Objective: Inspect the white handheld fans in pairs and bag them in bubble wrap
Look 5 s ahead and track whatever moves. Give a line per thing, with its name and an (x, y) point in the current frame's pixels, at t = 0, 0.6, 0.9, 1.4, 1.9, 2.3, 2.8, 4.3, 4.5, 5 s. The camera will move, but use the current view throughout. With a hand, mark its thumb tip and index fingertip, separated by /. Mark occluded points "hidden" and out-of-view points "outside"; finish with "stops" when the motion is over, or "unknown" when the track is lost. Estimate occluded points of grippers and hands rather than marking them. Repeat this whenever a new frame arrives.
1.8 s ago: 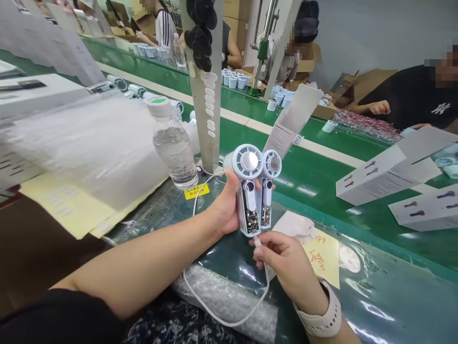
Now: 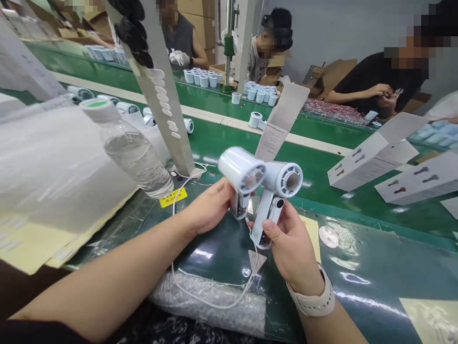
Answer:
pale blue-white handheld fan: (276, 201) (282, 204) (275, 202) (269, 200) (272, 204) (277, 207) (276, 207) (272, 214) (264, 219) (262, 215)
pale blue-white handheld fan: (242, 182) (251, 196) (243, 189) (243, 188) (240, 187) (242, 189) (243, 189) (239, 200) (240, 209) (239, 207)
left hand: (240, 186)/(249, 191) (250, 215)/(258, 196) (249, 207)/(254, 194) (248, 205)/(252, 195) (248, 202)/(245, 196) (251, 203)/(247, 197) (251, 201)/(246, 197) (231, 187)/(251, 208) (226, 186)/(253, 217) (225, 180)/(258, 208)
right hand: (259, 218)/(264, 199) (272, 215)/(272, 203) (269, 212)/(266, 200) (265, 205)/(259, 205) (268, 208)/(263, 207) (273, 209)/(266, 208) (272, 210)/(263, 209) (279, 210)/(257, 219) (273, 210)/(256, 220) (265, 216)/(271, 227)

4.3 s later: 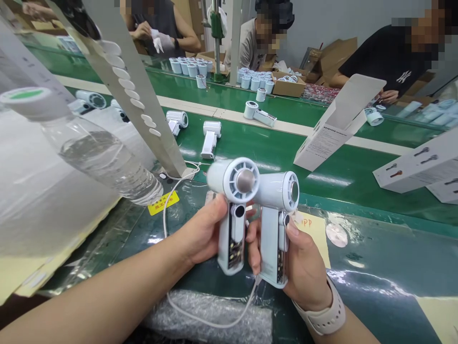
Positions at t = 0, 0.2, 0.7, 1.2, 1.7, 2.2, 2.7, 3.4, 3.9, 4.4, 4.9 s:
pale blue-white handheld fan: (276, 222) (267, 229) (264, 223) (268, 223) (271, 219) (269, 222) (270, 223) (272, 216) (272, 218) (278, 217) (286, 225)
pale blue-white handheld fan: (235, 212) (236, 223) (235, 220) (238, 227) (241, 230) (239, 229) (241, 230) (242, 233) (229, 205) (243, 205) (240, 214)
left hand: (224, 195)/(250, 215) (218, 194)/(253, 226) (216, 187)/(258, 216) (221, 202)/(268, 228) (234, 219)/(270, 237) (223, 205)/(257, 230) (227, 210)/(260, 235) (238, 215)/(272, 243) (229, 188)/(257, 197) (241, 206)/(254, 194) (247, 205)/(252, 210)
right hand: (284, 218)/(258, 228) (277, 217)/(257, 227) (267, 223)/(275, 235) (268, 224)/(269, 225) (267, 222)/(266, 226) (269, 226)/(275, 235) (267, 224)/(269, 226) (266, 223)/(270, 229) (276, 218)/(269, 202) (288, 213)/(274, 200) (298, 208)/(271, 225)

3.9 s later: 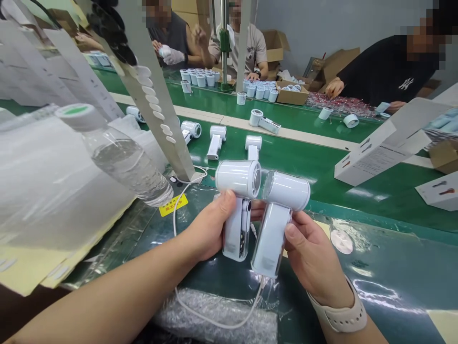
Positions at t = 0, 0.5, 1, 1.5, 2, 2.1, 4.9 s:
pale blue-white handheld fan: (278, 220) (284, 219) (290, 226) (296, 224) (298, 230) (297, 231) (410, 247)
pale blue-white handheld fan: (238, 206) (250, 206) (248, 215) (248, 214) (247, 216) (248, 220) hidden
left hand: (239, 190)/(263, 200) (250, 208)/(260, 196) (255, 206)/(258, 212) (257, 203)/(253, 195) (255, 200)/(254, 200) (255, 205)/(254, 202) unknown
right hand: (282, 219)/(274, 205) (293, 216)/(279, 203) (302, 211)/(277, 226) (293, 229)/(284, 220) (326, 210)/(278, 216) (325, 213)/(277, 227) (364, 260)/(370, 245)

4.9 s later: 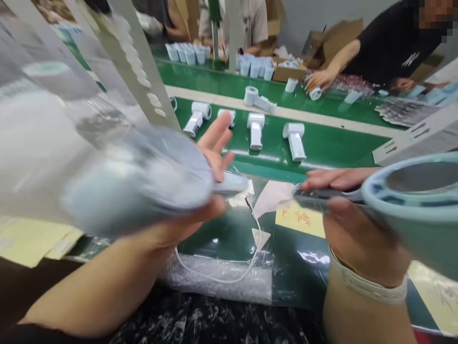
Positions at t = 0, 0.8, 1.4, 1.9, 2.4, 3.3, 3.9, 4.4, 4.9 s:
pale blue-white handheld fan: (386, 205) (255, 196) (267, 193) (378, 171) (447, 202) outside stops
pale blue-white handheld fan: hidden (231, 189) (237, 187) (355, 172) (429, 204) (457, 218) stops
pale blue-white handheld fan: (295, 140) (295, 140) (295, 140) (295, 140) (295, 140) (253, 128) hidden hidden hidden
pale blue-white handheld fan: (255, 131) (255, 131) (255, 131) (255, 131) (255, 131) (262, 117) hidden hidden (224, 149)
right hand: (341, 205)/(348, 195) (257, 195)/(247, 188) (248, 207)/(247, 185) (358, 191)/(366, 184) outside (271, 157)/(276, 161) (257, 204)/(242, 204) (255, 198)/(251, 179) (249, 208)/(243, 207)

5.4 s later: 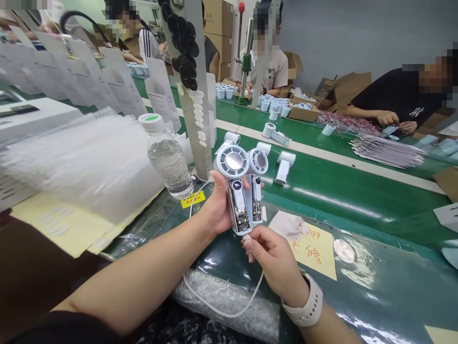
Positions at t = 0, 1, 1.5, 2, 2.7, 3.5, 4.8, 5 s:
pale blue-white handheld fan: (236, 187) (227, 188) (235, 196) (247, 196) (260, 195) (258, 194) (262, 187) (256, 190)
pale blue-white handheld fan: (257, 183) (250, 185) (255, 183) (303, 197) (298, 207) (300, 211) (295, 205) (309, 208)
white charging cable: (211, 308) (210, 311) (212, 310) (218, 295) stops
left hand: (212, 170)/(246, 190) (204, 173)/(240, 194) (215, 194)/(251, 203) unknown
right hand: (242, 237)/(246, 248) (254, 228)/(252, 249) (260, 224)/(255, 244) (281, 229)/(278, 207) (289, 220)/(284, 212) (291, 217)/(286, 216) (273, 220)/(281, 215) (290, 212)/(288, 213)

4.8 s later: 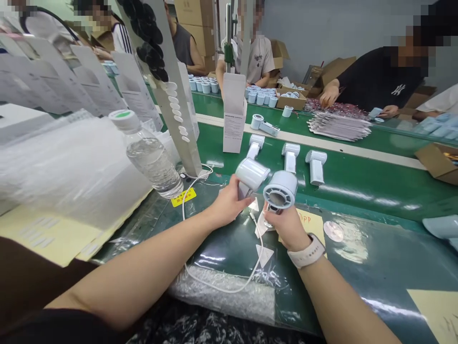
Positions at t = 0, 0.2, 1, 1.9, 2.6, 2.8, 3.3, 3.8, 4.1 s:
pale blue-white handheld fan: (249, 180) (242, 184) (245, 195) (258, 200) (257, 202) (253, 200) (248, 232) (194, 197) (230, 202)
pale blue-white handheld fan: (281, 194) (293, 195) (282, 204) (293, 207) (288, 210) (284, 209) (292, 225) (419, 237) (300, 208)
left hand: (253, 201)/(245, 187) (255, 199)/(243, 186) (256, 207)/(257, 191) (258, 206)/(260, 190) (258, 201)/(253, 197) (258, 206)/(254, 194) (253, 227)/(262, 213) (241, 217)/(234, 200) (244, 198)/(254, 194)
right hand: (263, 211)/(270, 205) (277, 201)/(276, 202) (293, 195)/(278, 200) (304, 194)/(288, 191) (295, 198)/(279, 196) (289, 200)/(280, 193) (274, 240)/(282, 206) (346, 228)/(349, 215) (280, 206)/(290, 192)

